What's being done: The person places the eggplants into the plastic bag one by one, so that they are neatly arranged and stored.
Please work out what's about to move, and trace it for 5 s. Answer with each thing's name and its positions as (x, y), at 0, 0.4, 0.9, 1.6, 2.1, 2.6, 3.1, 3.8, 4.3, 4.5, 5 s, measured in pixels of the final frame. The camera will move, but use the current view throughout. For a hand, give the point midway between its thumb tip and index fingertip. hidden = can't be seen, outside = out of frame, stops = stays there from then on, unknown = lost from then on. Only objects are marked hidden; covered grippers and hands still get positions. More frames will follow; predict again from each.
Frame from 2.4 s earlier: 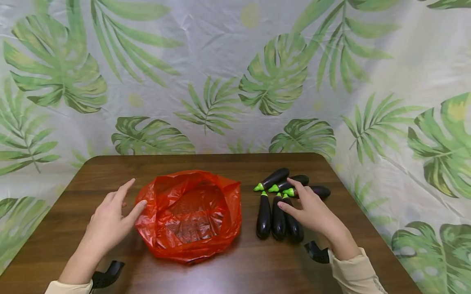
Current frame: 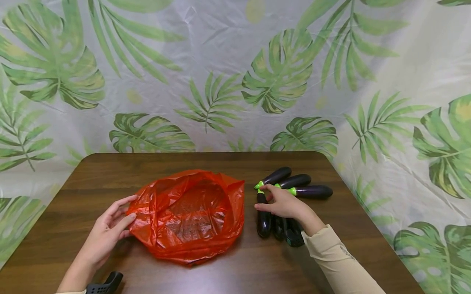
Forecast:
dark purple eggplant with green stem: (263, 216) (263, 216) (262, 216) (262, 216) (263, 213) (265, 203) (263, 186) (241, 176) (224, 178) (213, 182) (190, 191)
left hand: (143, 204) (149, 206) (150, 207) (150, 208) (151, 209) (151, 209) (151, 209) (154, 209) stops
right hand: (260, 198) (261, 200) (260, 202) (260, 202) (263, 198) (267, 191) (267, 174) (246, 163) (227, 164) (216, 167) (194, 176)

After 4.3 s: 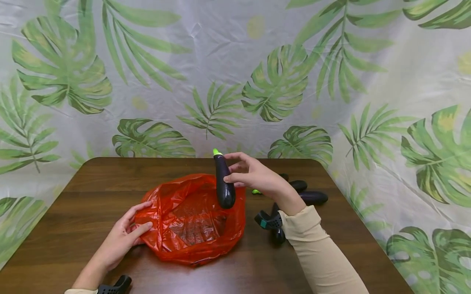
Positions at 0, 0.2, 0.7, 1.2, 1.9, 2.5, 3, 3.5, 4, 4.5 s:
dark purple eggplant with green stem: (224, 180) (214, 184) (192, 192) (183, 202) (180, 214) (179, 217) (179, 219) (175, 225) stops
right hand: (228, 167) (217, 170) (196, 178) (187, 189) (183, 199) (183, 204) (182, 206) (180, 210) stops

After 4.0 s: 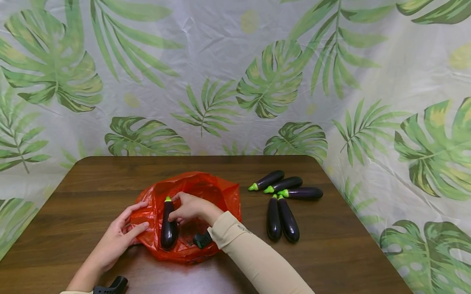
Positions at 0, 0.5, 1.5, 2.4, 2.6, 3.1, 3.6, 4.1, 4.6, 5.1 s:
right hand: (175, 210) (175, 209) (177, 199) (179, 191) (180, 188) (200, 182) (227, 177) (247, 178) (259, 183) (269, 191)

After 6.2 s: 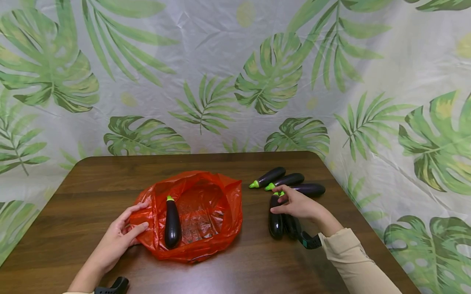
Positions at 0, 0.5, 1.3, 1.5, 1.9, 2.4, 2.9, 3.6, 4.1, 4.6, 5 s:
dark purple eggplant with green stem: (275, 217) (274, 217) (271, 216) (270, 216) (265, 218) (260, 222) (259, 223) (255, 221) (261, 209) (261, 197) (259, 187)
right hand: (274, 200) (275, 204) (271, 204) (269, 205) (265, 207) (261, 211) (259, 212) (259, 208) (266, 197) (268, 186) (267, 176)

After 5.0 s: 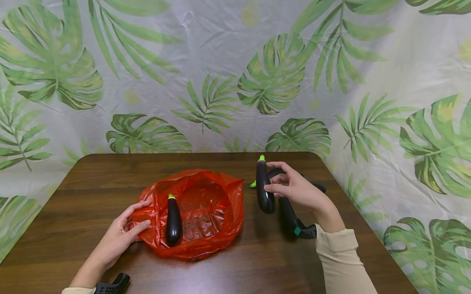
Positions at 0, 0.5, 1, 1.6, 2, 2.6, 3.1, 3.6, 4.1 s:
dark purple eggplant with green stem: (264, 186) (256, 177) (240, 179) (215, 184) (198, 191) (186, 203) (185, 208) (185, 211) (186, 212)
right hand: (269, 176) (260, 167) (244, 167) (219, 173) (201, 180) (187, 193) (186, 197) (186, 200) (187, 201)

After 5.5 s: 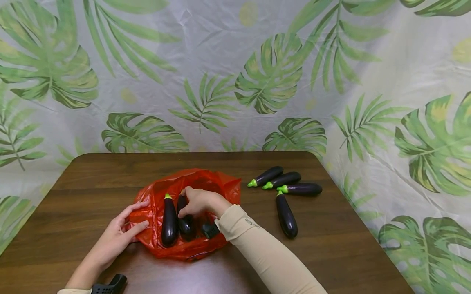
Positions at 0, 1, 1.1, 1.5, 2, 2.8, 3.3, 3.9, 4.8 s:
right hand: (185, 205) (186, 208) (187, 208) (186, 208) (186, 206) (186, 194) (188, 184) (205, 175) (246, 176)

